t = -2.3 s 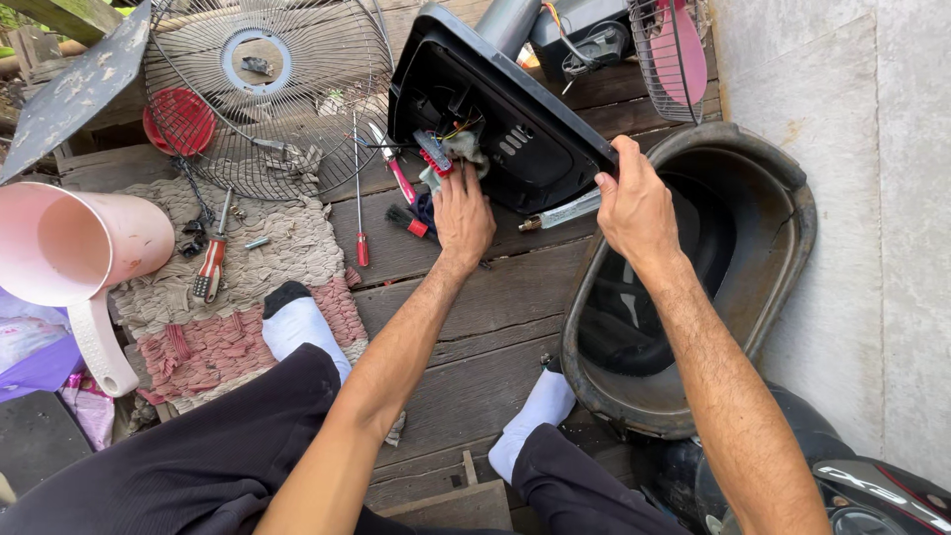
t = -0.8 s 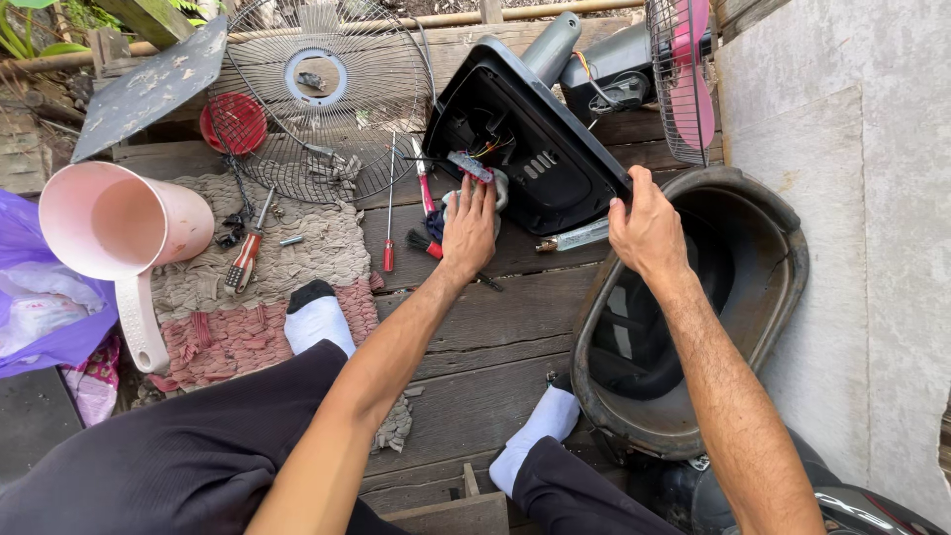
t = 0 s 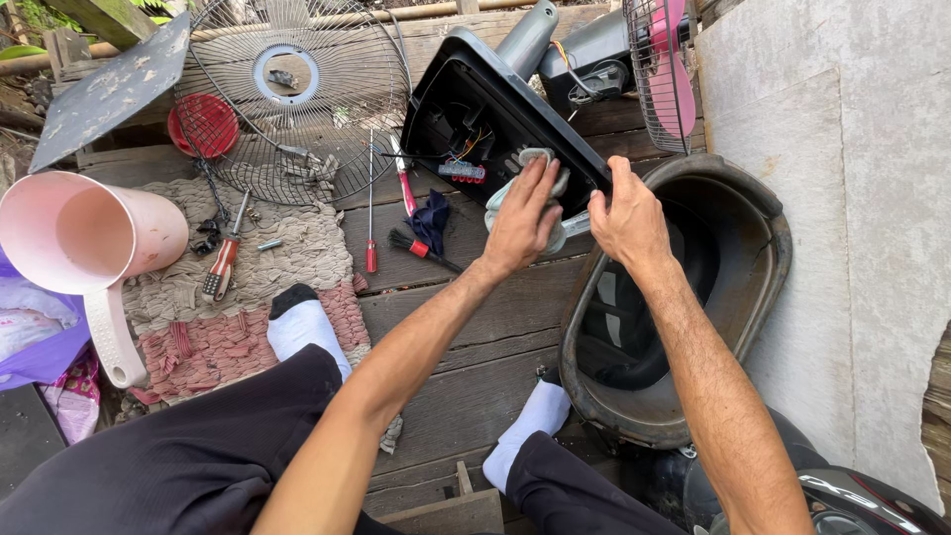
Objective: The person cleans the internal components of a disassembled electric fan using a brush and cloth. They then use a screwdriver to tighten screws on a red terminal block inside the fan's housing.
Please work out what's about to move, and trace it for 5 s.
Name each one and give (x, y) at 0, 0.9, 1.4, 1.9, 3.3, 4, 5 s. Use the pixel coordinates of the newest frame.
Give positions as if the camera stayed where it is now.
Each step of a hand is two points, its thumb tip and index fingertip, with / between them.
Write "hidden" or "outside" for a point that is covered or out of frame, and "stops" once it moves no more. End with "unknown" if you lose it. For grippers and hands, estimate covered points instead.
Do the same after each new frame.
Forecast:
pale grey-green cloth: (535, 193) (542, 149) (543, 157) (520, 127) (484, 275) (382, 320) (382, 320)
left hand: (558, 211)/(553, 166) (556, 159)/(537, 133) (534, 155)/(524, 132) (502, 113)/(488, 86) (489, 244)/(494, 235) (395, 187)/(404, 169) (398, 299)/(406, 245)
right hand: (596, 191)/(611, 162) (596, 191)/(611, 161) (594, 188)/(609, 160) (596, 191)/(611, 165) (589, 197)/(609, 178) (610, 226)/(639, 226) (476, 248)/(478, 230)

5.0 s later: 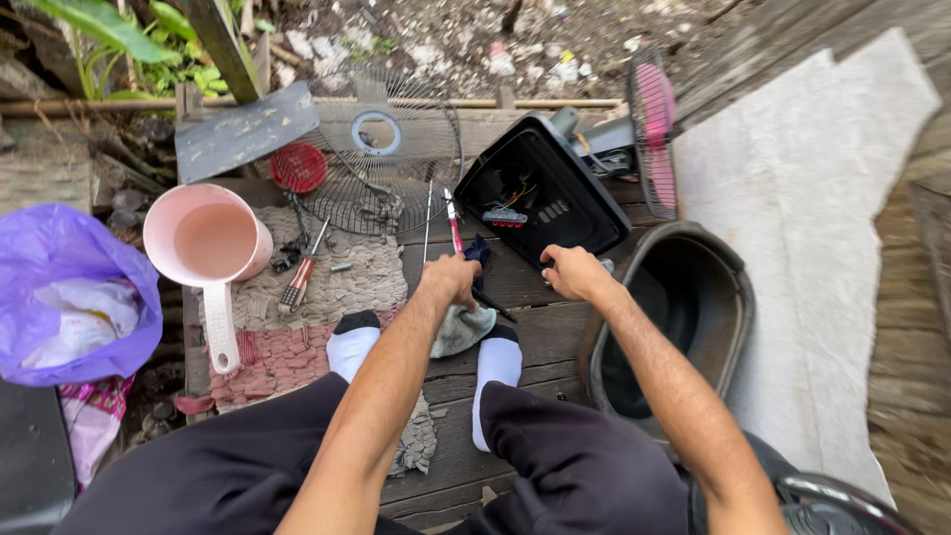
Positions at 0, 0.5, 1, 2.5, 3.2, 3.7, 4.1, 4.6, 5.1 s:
pale grey-green cloth: (462, 330) (469, 302) (489, 241) (507, 203) (520, 167) (520, 210) (524, 211) (456, 232) (441, 236)
red and grey terminal block: (505, 217) (505, 217) (517, 215) (540, 228) (540, 229) (539, 228) (540, 233) (547, 217) (554, 212)
left hand: (473, 315)/(477, 272) (462, 305)/(476, 282) (477, 245)/(475, 220) (501, 211)/(495, 191) (521, 169)/(505, 163) (527, 209)/(508, 200) (533, 220)/(517, 201) (453, 247)/(451, 215) (535, 235)/(533, 201)
right hand: (547, 272)/(545, 260) (505, 250)/(512, 243) (524, 204)/(516, 219) (553, 205)/(547, 229) (551, 207)/(546, 229) (549, 210)/(546, 231) (550, 211)/(547, 232) (543, 216)/(546, 220) (547, 215)/(553, 214)

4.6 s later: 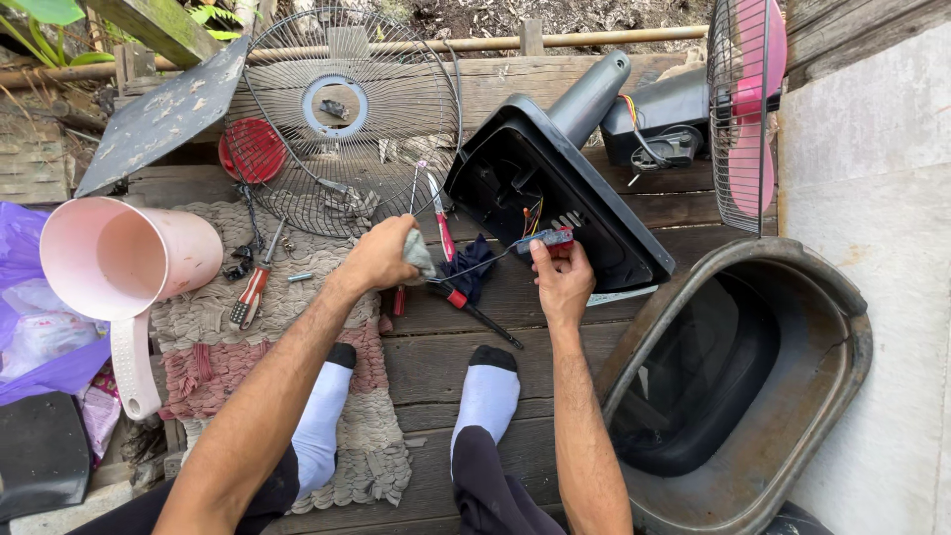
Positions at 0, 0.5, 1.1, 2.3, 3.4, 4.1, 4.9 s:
pale grey-green cloth: (418, 256) (385, 267) stops
red and grey terminal block: (545, 241) (554, 236) (550, 233) (561, 225) (564, 229) (551, 220) (551, 220)
left hand: (417, 274)/(416, 229) (517, 275)/(515, 228) (533, 260)/(526, 231) (547, 241)/(534, 231) (551, 250)/(538, 224) (530, 268)/(521, 229) (435, 267)/(426, 238)
right hand: (534, 243)/(544, 245) (538, 244)/(555, 236) (543, 247)/(561, 230) (562, 247)/(580, 230) (582, 224)/(585, 221) (566, 252)/(566, 249) (447, 228)/(442, 232)

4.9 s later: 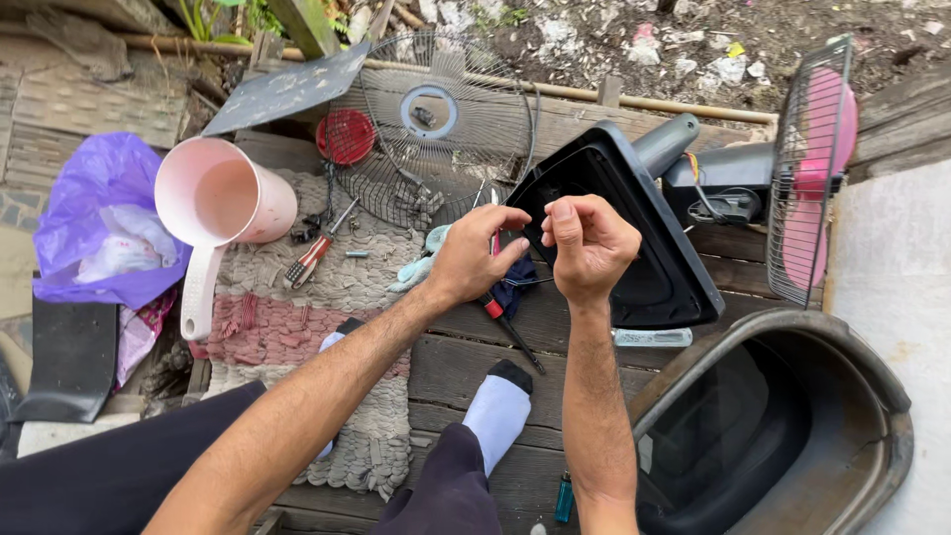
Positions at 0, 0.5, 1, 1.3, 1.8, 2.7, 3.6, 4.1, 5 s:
pale grey-green cloth: (423, 256) (423, 256) (448, 251) (451, 251) (446, 247) (445, 260) stops
screwdriver with red patterned handle: (315, 250) (315, 250) (315, 250) (315, 250) (315, 250) (315, 250) (315, 250) (315, 250) (341, 228)
left hand: (526, 246)/(525, 220) (479, 245)/(480, 224) (436, 274)/(430, 237) (434, 276)/(423, 241) (427, 263)/(414, 236) (345, 222)/(343, 208) (380, 240)/(370, 228) (375, 231)/(370, 227) (340, 237)/(338, 234)
right hand: (561, 200)/(552, 206) (525, 345)/(511, 347) (466, 300)/(479, 281) (473, 299)/(482, 280) (464, 279)/(473, 260) (431, 246)/(436, 238) (401, 233)/(404, 227) (400, 239)/(405, 234) (398, 242)/(402, 236)

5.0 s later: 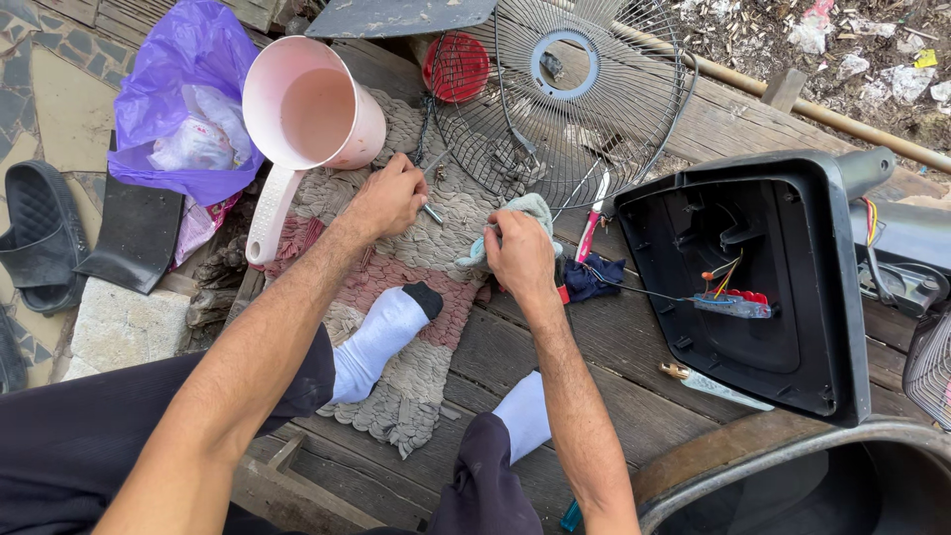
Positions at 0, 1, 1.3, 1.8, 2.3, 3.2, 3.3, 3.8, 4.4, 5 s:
screwdriver with red patterned handle: (416, 177) (581, 282) (635, 322) (756, 474) outside outside outside outside (718, 508) (711, 511)
left hand: (423, 201)/(420, 196) (602, 254)/(597, 245) (669, 279)/(668, 272) (766, 323)/(766, 313) (892, 369)/(891, 363) (913, 396)/(892, 392) (875, 401)/(854, 389) (804, 357)/(809, 375) (761, 341)/(762, 349) (771, 367)/(764, 370)
right hand: (486, 229)/(492, 222) (573, 288)/(606, 243) (634, 327)/(663, 283) (738, 410)/(733, 416) outside/(947, 504) (933, 513)/(945, 474) (888, 498)/(906, 467) (805, 505)/(845, 432) (758, 474)/(802, 412) (765, 478)/(806, 428)

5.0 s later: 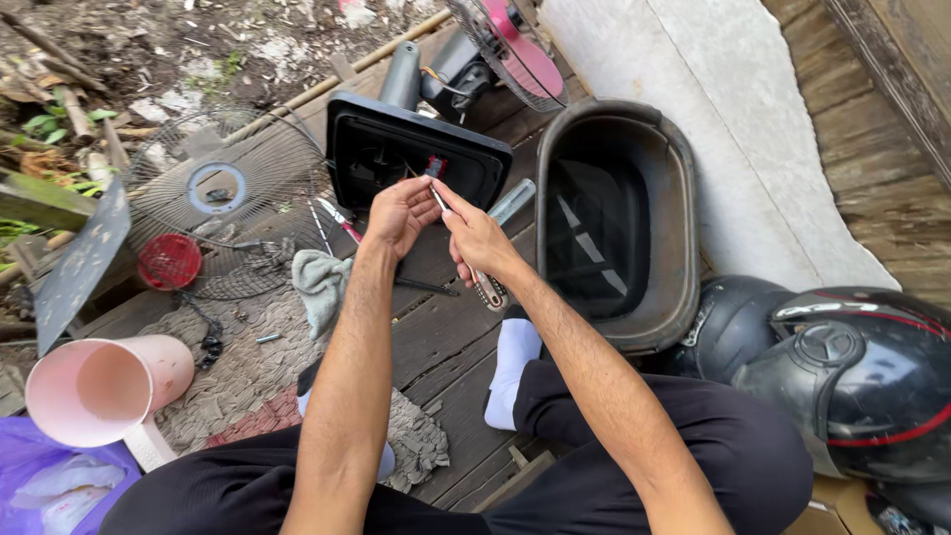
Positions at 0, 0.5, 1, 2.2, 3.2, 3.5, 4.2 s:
red and grey terminal block: (434, 168) (434, 168) (438, 163) (446, 169) (458, 170) (452, 164) (453, 164)
screwdriver with red patterned handle: (470, 256) (468, 264) (452, 243) (445, 220) (451, 220) stops
left hand: (424, 177)/(428, 182) (432, 185)/(439, 190) (431, 180)/(420, 175) (444, 177)/(431, 175) (442, 184)/(436, 192) (443, 169)/(461, 180) (455, 160)/(467, 164)
right hand: (449, 215)/(439, 179) (451, 215)/(443, 180) (445, 195)/(446, 168) (447, 172)/(451, 149) (451, 169)/(450, 178) (458, 171)/(445, 183) (436, 201)/(457, 196)

